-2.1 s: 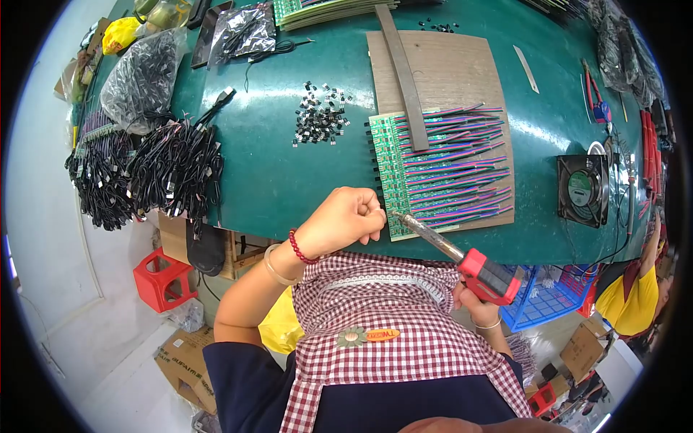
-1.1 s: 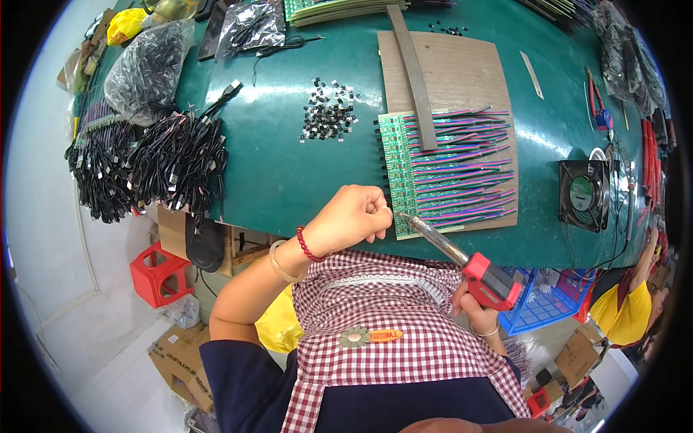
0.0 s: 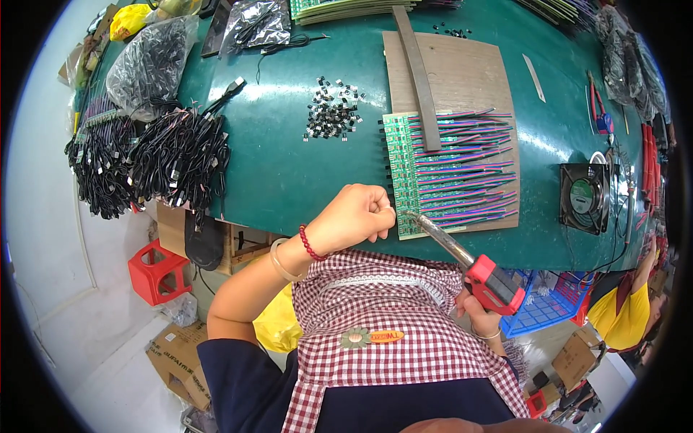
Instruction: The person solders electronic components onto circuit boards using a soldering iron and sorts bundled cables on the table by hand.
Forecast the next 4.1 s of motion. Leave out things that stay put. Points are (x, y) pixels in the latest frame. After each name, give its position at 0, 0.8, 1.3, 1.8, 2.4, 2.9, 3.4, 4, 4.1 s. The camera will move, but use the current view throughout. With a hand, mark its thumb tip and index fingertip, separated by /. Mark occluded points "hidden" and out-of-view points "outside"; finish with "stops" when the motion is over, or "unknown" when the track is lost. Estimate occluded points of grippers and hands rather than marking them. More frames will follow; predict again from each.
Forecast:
red soldering gun: (483, 273) (505, 269) (518, 261) (507, 233) (467, 249) (502, 257) (489, 272) (495, 241) (495, 241)
small black electronic component: hidden hidden hidden hidden (431, 274) (390, 226) stops
left hand: (392, 218)/(385, 222) (337, 161)/(325, 164) (298, 146)/(293, 147) (445, 275)/(445, 267) (425, 279)/(415, 278) (385, 229)/(383, 232) stops
right hand: (461, 302)/(464, 277) (481, 293)/(483, 270) (496, 288)/(495, 262) (449, 275)/(476, 237) (427, 276)/(435, 266) (467, 286)/(482, 258) (460, 298)/(467, 281) (459, 272)/(469, 233) (458, 272)/(468, 234)

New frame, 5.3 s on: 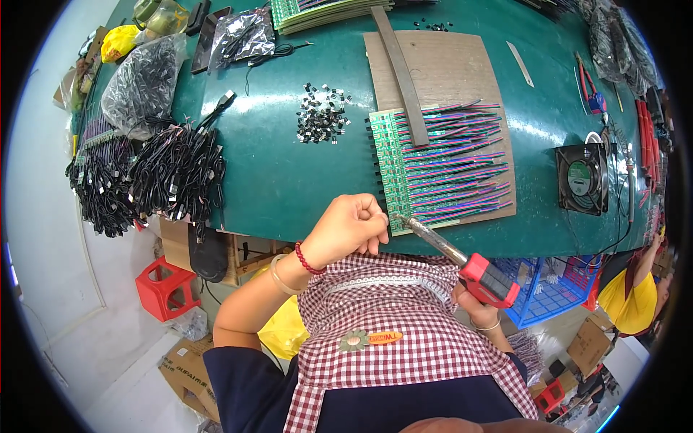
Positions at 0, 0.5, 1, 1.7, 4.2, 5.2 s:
red soldering gun: (476, 271) (477, 270) (477, 270) (478, 270) (484, 274) (500, 263)
right hand: (455, 296)/(459, 293) (456, 297)/(459, 293) (457, 296)/(459, 294) (457, 296)/(459, 293) (461, 299)/(464, 297) (476, 292)/(479, 266)

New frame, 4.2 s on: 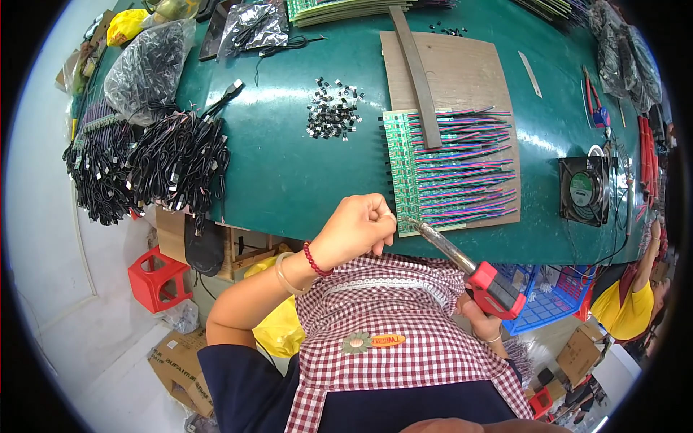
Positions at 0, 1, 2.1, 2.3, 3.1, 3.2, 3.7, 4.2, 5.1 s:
red soldering gun: (484, 279) (502, 269) (483, 234) (491, 233) (488, 230) (478, 228) (485, 225) (469, 223) (435, 221)
left hand: (393, 218)/(386, 227) (393, 224)/(385, 226) (306, 141)/(296, 138) (307, 141)/(297, 139) (325, 184)/(327, 185) (342, 207)/(346, 201) (407, 252)/(408, 247) (429, 258)/(428, 252) (410, 257)/(406, 250)
right hand: (460, 303)/(463, 301) (477, 296)/(481, 271) (465, 270)/(469, 248) (470, 270)/(473, 248) (463, 276)/(463, 248) (450, 277)/(451, 249) (443, 273)/(451, 255) (441, 265)/(448, 244) (421, 260)/(430, 236)

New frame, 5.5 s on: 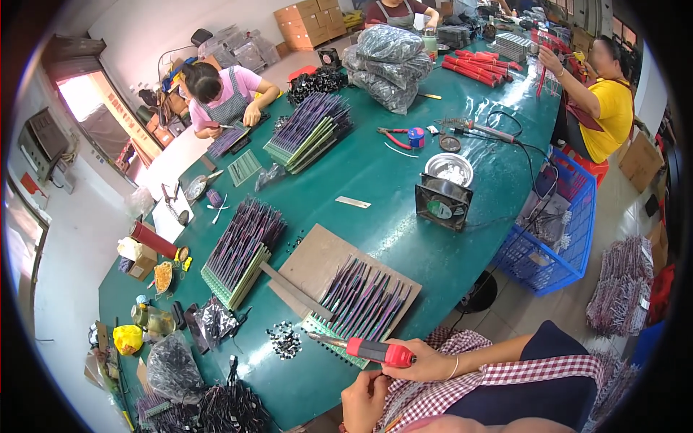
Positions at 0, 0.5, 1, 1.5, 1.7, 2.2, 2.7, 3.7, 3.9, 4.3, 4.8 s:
red soldering gun: (368, 350) (374, 347) (370, 350) (378, 350) (426, 313) (446, 328) (451, 333) (455, 334) (458, 334) stops
left hand: (381, 377)/(381, 373) (387, 376)/(384, 375) (386, 375)/(383, 373) (386, 380)/(383, 382) (364, 378)/(367, 382) (365, 367)/(366, 373) stops
right hand: (386, 370)/(377, 353) (388, 374)/(385, 362) (389, 371)/(382, 355) (393, 373)/(388, 358) (431, 343)/(419, 329) (460, 345)/(446, 339) (463, 355)/(454, 352) (464, 355)/(465, 356) (467, 359)/(469, 359) stops

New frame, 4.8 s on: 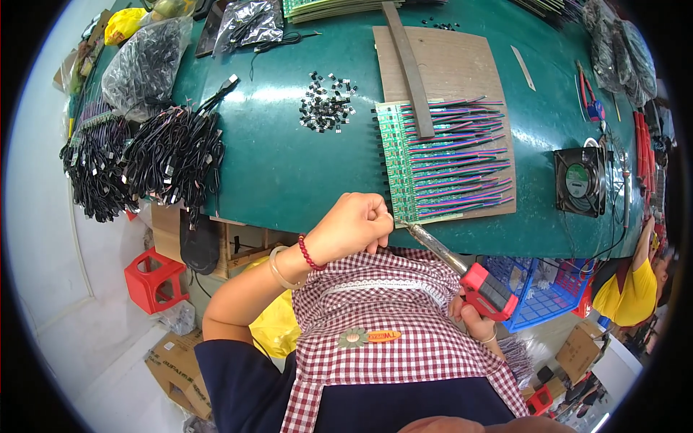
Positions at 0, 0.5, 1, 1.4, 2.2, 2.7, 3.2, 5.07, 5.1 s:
red soldering gun: (476, 280) (482, 282) (478, 282) (493, 276) (615, 233) (621, 259) (628, 242) (618, 215) (618, 217)
left hand: (391, 221)/(383, 228) (390, 221)/(383, 228) (390, 221)/(382, 228) (390, 219)/(382, 227) (376, 221)/(374, 226) (354, 88)/(351, 81) (224, 98)/(215, 91) (148, 150)/(144, 128) (148, 150)/(144, 130)
right hand: (459, 309)/(456, 306) (468, 311)/(464, 281) (458, 310)/(456, 307) (476, 304)/(466, 294) (603, 230)/(603, 223) (608, 268)/(611, 243) (613, 250)/(614, 220) (604, 228)/(602, 201) (603, 228)/(601, 202)

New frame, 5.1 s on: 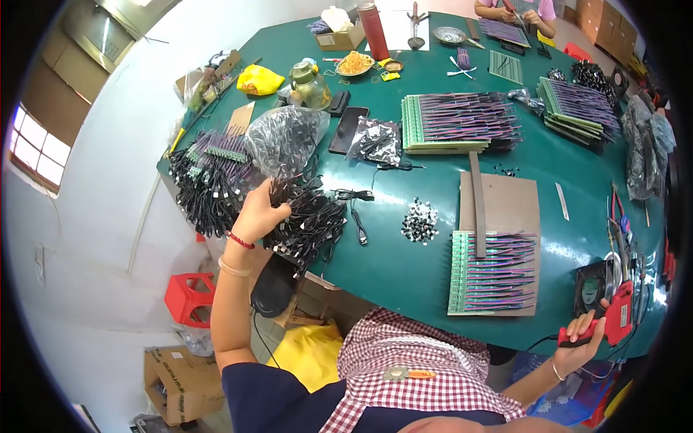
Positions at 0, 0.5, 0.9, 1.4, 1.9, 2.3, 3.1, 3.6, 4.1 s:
red soldering gun: (617, 306) (617, 320) (615, 314) (616, 310) (614, 316) (613, 315) (605, 310) (603, 313) (599, 316)
bunch of black USB cables: (284, 194) (392, 265) stops
left hand: (285, 205)/(285, 188) (402, 286)/(414, 248) (303, 220)/(283, 198) (273, 208)/(273, 204) (272, 191)/(290, 178) (285, 211)/(314, 203) (355, 193)/(352, 180) (307, 184)/(321, 178) (335, 202)/(341, 203)
right hand: (603, 317)/(604, 298) (601, 334)/(604, 310) (601, 327)/(602, 306) (601, 323)/(603, 300) (599, 328)/(601, 306) (598, 327)/(599, 305) (591, 324)/(591, 302) (589, 326)/(589, 305) (585, 330)/(585, 308)

